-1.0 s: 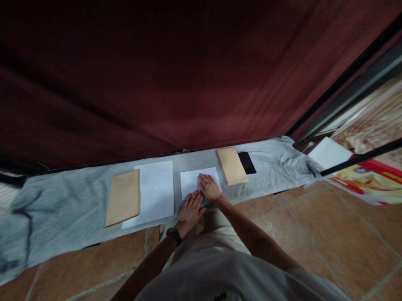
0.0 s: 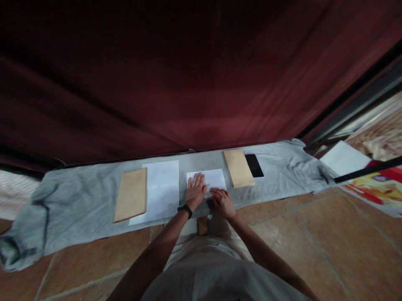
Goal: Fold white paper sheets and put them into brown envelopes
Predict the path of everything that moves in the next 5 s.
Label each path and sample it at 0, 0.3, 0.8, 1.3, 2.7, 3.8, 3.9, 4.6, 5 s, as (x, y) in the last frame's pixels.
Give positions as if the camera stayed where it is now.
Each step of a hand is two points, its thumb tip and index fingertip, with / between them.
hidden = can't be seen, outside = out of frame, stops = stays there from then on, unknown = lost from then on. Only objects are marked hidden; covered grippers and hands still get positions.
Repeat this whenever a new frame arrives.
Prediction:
left hand: (206, 186)/(204, 176) (203, 186)/(203, 176) (202, 183)/(197, 174) (201, 183)/(197, 174) (208, 204)/(210, 193) (207, 207)/(210, 196) (207, 207)/(210, 196) (196, 202)/(194, 192) (192, 191)/(190, 189)
right hand: (213, 198)/(208, 192) (207, 185)/(206, 177) (211, 181)/(217, 172) (211, 183)/(214, 174) (215, 187)/(219, 177) (216, 187)/(218, 177) (213, 191)/(213, 181) (221, 202)/(221, 190) (222, 201)/(221, 190)

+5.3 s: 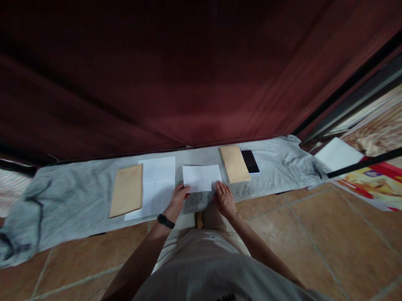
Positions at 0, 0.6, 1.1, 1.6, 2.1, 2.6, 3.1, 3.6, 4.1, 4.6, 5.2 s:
left hand: (192, 187)/(188, 186) (188, 174)/(189, 173) (196, 186)/(192, 180) (192, 191)/(190, 187) (200, 193)/(197, 189) (198, 191)/(194, 189) (211, 178)/(213, 170) (209, 172)/(211, 164) (212, 170)/(214, 163) (212, 169)/(213, 162) (206, 193)/(208, 183)
right hand: (216, 196)/(215, 184) (218, 172)/(212, 170) (215, 179)/(214, 177) (211, 173)/(209, 171) (207, 191)/(206, 181) stops

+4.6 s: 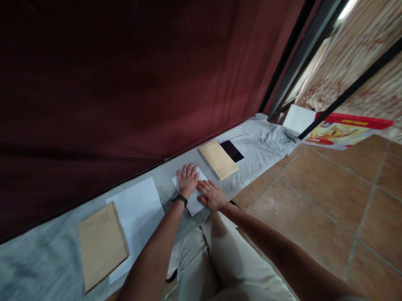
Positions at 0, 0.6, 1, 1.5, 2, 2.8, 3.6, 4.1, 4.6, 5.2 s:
folded white paper sheet: (193, 189) (193, 188) (193, 187) (194, 190) (191, 191) (193, 190) (195, 189) (188, 185) (179, 177) (189, 185)
left hand: (197, 175)/(197, 166) (200, 203)/(199, 191) (202, 206)/(199, 193) (204, 208)/(199, 194) (198, 215)/(196, 203) (197, 193)/(196, 183) (196, 192)/(187, 182) (174, 184)/(173, 180) (167, 185)/(168, 183) (174, 201)/(186, 186)
right hand: (198, 199)/(195, 186) (198, 199)/(197, 187) (200, 197)/(197, 187) (200, 197)/(198, 188) (201, 198)/(197, 188) (194, 184)/(191, 176) (199, 171)/(198, 171) (193, 168)/(195, 167) (193, 166)/(197, 165) (202, 176)/(199, 174)

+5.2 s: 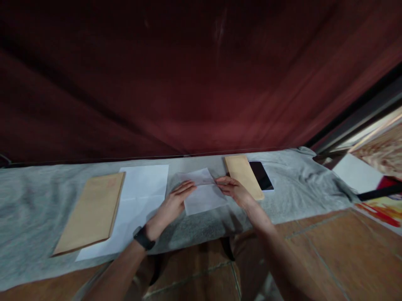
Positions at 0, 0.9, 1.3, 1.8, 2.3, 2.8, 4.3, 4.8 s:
folded white paper sheet: (203, 191) (196, 187) (201, 176) (203, 194) stops
left hand: (180, 200)/(199, 189) (183, 178)/(183, 172) (186, 183)/(189, 181) (181, 209)/(198, 199) (185, 210)/(199, 199) (182, 211)/(199, 200) (202, 202)/(201, 188) (203, 205)/(198, 190)
right hand: (221, 187)/(218, 184) (210, 183)/(210, 181) (215, 178)/(215, 177) (222, 203)/(205, 197) (202, 197)/(199, 185) (201, 198)/(202, 184) (205, 197)/(203, 184) (208, 195)/(212, 182)

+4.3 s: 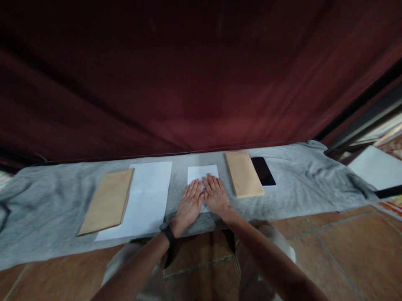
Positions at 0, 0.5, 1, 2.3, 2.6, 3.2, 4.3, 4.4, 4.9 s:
left hand: (202, 196)/(201, 182) (203, 198)/(198, 184) (205, 200)/(201, 184) (207, 202)/(207, 188) (206, 203)/(207, 188) (204, 201)/(205, 186) (208, 202)/(205, 187) (208, 204)/(206, 188) (210, 208)/(208, 191)
right hand: (205, 191)/(204, 179) (208, 189)/(212, 177) (214, 200)/(217, 186) (209, 190)/(211, 179) (213, 185)/(215, 175) (208, 185)/(210, 174) (209, 184)/(211, 173) (209, 184)/(211, 173) (209, 189)/(211, 178)

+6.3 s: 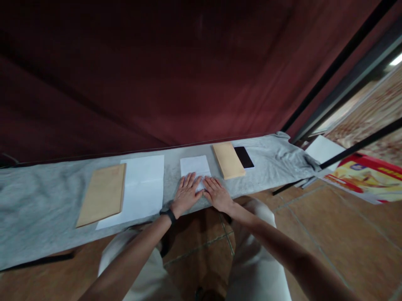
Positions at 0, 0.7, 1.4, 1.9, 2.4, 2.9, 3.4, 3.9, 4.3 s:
left hand: (202, 191)/(200, 178) (201, 180)/(201, 170) (194, 175)/(193, 165) (195, 171)/(192, 162) (197, 173)/(193, 163) (191, 173)/(185, 163) (204, 187)/(201, 174) (199, 195)/(200, 181) (196, 194)/(203, 183)
right hand: (204, 193)/(203, 182) (207, 180)/(203, 172) (201, 176)/(202, 166) stops

